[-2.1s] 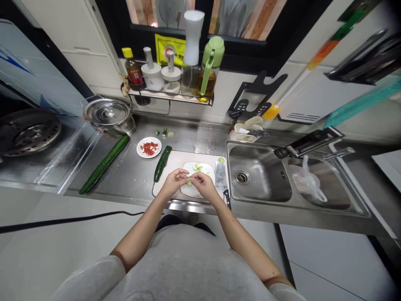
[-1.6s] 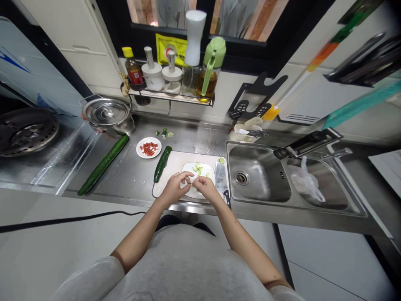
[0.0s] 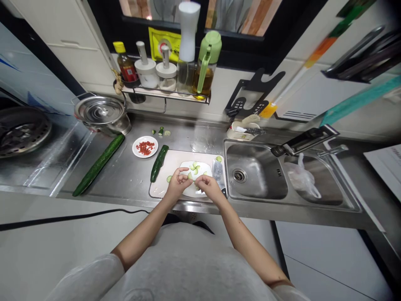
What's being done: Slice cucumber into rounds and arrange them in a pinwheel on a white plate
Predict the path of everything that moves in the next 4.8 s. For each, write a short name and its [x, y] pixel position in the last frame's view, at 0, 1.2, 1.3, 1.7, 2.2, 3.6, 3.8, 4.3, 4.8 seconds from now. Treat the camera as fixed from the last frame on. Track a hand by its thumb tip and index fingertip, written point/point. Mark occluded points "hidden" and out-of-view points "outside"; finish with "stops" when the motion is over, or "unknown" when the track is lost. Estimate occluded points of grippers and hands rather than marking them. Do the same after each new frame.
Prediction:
cucumber slice: [192, 178] [207, 179] stops
left hand: [194, 179]/[188, 170] [205, 180]/[204, 178] [204, 179]/[204, 179] [204, 179]/[204, 178] [204, 178]/[203, 178] [179, 173]/[179, 172] [172, 177]/[172, 175] [169, 181]/[170, 177] [169, 180]/[170, 177]
right hand: [197, 182]/[196, 184] [209, 176]/[210, 178] [209, 176]/[209, 177] [208, 176]/[209, 176] [208, 176]/[210, 175] [211, 187]/[209, 182] [209, 188]/[208, 183] [200, 192]/[199, 187] [190, 191]/[188, 188]

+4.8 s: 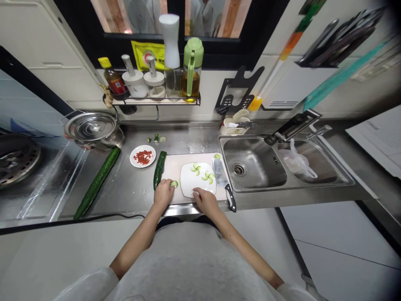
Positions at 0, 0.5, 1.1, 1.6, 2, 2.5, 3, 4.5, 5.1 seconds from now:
cucumber slice: [174, 184] [174, 184] [187, 185] [191, 185] [194, 186] [197, 186] [197, 190] [199, 189] [202, 192]
left hand: [172, 185]/[173, 183] [173, 186]/[173, 184] [189, 185]/[186, 183] [189, 182]/[188, 180] [196, 186]/[191, 178] [197, 189]/[195, 181] [194, 191]/[196, 183] [193, 186]/[193, 185] [173, 185]/[169, 182]
right hand: [195, 193]/[193, 190] [194, 194]/[192, 191] [188, 186]/[188, 188] [193, 185]/[193, 186] [197, 187]/[196, 190] [199, 189]/[199, 193] [200, 191]/[199, 193] [201, 192]/[198, 190] [223, 190]/[219, 189]

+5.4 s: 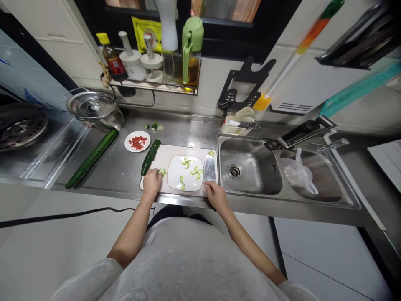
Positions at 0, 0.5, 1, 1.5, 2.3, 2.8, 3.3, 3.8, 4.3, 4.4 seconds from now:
cucumber slice: [162, 172] [162, 171] [162, 172] [164, 174] [175, 175] [177, 172] [181, 174] [182, 179] stops
left hand: [161, 172]/[159, 170] [163, 172]/[161, 171] [162, 173]/[161, 171] [165, 173]/[163, 173] [175, 176]/[173, 173] [178, 173]/[177, 165] [182, 174]/[180, 166] [179, 180]/[180, 178] [179, 181]/[180, 181] [179, 181]/[180, 181]
right hand: [207, 186]/[204, 184] [204, 183]/[200, 181] [203, 184]/[199, 182] [200, 183]/[196, 180] [178, 180]/[176, 179] [180, 175]/[181, 178] [183, 175]/[184, 179] [184, 179]/[187, 181] stops

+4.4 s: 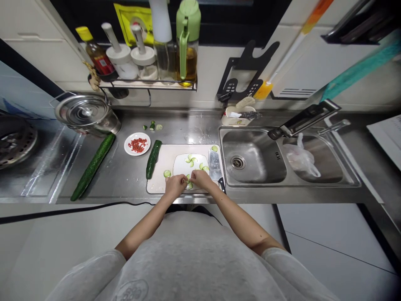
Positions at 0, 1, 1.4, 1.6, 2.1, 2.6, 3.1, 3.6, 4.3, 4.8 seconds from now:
cucumber slice: [167, 173] [167, 173] [167, 173] [167, 173] [167, 173] [167, 173] [169, 173] [175, 171] [185, 171] [186, 169]
left hand: [186, 182]/[187, 181] [187, 179]/[186, 179] [188, 179]/[186, 179] [188, 180]/[186, 180] [186, 177]/[185, 176] [167, 175]/[166, 169] [168, 174]/[168, 173] [175, 170]/[176, 169] [183, 168]/[186, 174] [185, 167]/[181, 165]
right hand: [191, 179]/[192, 180] [195, 182]/[197, 181] [196, 181]/[198, 181] [196, 181]/[198, 181] [198, 177]/[199, 179] [217, 168]/[216, 170] [210, 171]/[208, 172] [195, 174]/[193, 173] [188, 169]/[188, 174] [185, 173]/[187, 174]

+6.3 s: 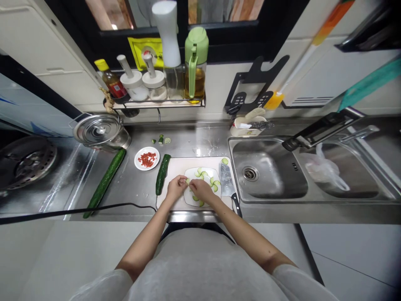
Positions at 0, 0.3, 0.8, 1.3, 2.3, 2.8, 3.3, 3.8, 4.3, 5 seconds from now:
cucumber slice: hidden hidden hidden hidden [176, 190] [182, 187] [189, 180] [192, 176] [191, 179] [190, 182]
left hand: [187, 184]/[187, 179] [186, 183]/[188, 178] [187, 182]/[188, 180] [185, 181]/[186, 178] [176, 191]/[175, 188] [182, 187]/[179, 182] [188, 178]/[185, 177] [191, 177]/[188, 169] [193, 179]/[188, 170] [193, 184]/[189, 177]
right hand: [191, 185]/[190, 187] [192, 184]/[192, 187] [193, 184]/[193, 185] [195, 183]/[195, 185] [226, 184]/[224, 184] [205, 184]/[202, 181] [194, 179]/[194, 180] [196, 180]/[193, 180] [195, 181]/[195, 183] [194, 183]/[195, 183]

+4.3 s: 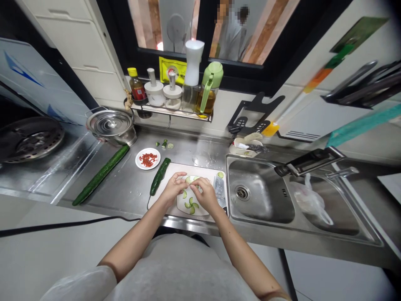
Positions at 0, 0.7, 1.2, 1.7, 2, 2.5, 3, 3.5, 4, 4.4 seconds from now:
cucumber slice: [189, 182] [186, 186] [184, 189] stops
left hand: [190, 183]/[186, 174] [188, 189]/[186, 181] [181, 191]/[180, 188] [179, 190]/[179, 189] [179, 190]/[179, 189] [177, 191]/[178, 190] [172, 187]/[172, 186] [166, 182]/[166, 181] [152, 170]/[152, 169] [140, 156]/[140, 154]
right hand: [192, 185]/[191, 187] [189, 188]/[190, 189] [188, 188]/[186, 189] [188, 187]/[187, 189] [189, 187]/[188, 189] [200, 185]/[198, 185] [225, 189]/[222, 188] [229, 193]/[227, 193] [220, 196]/[218, 195] [214, 195]/[213, 194]

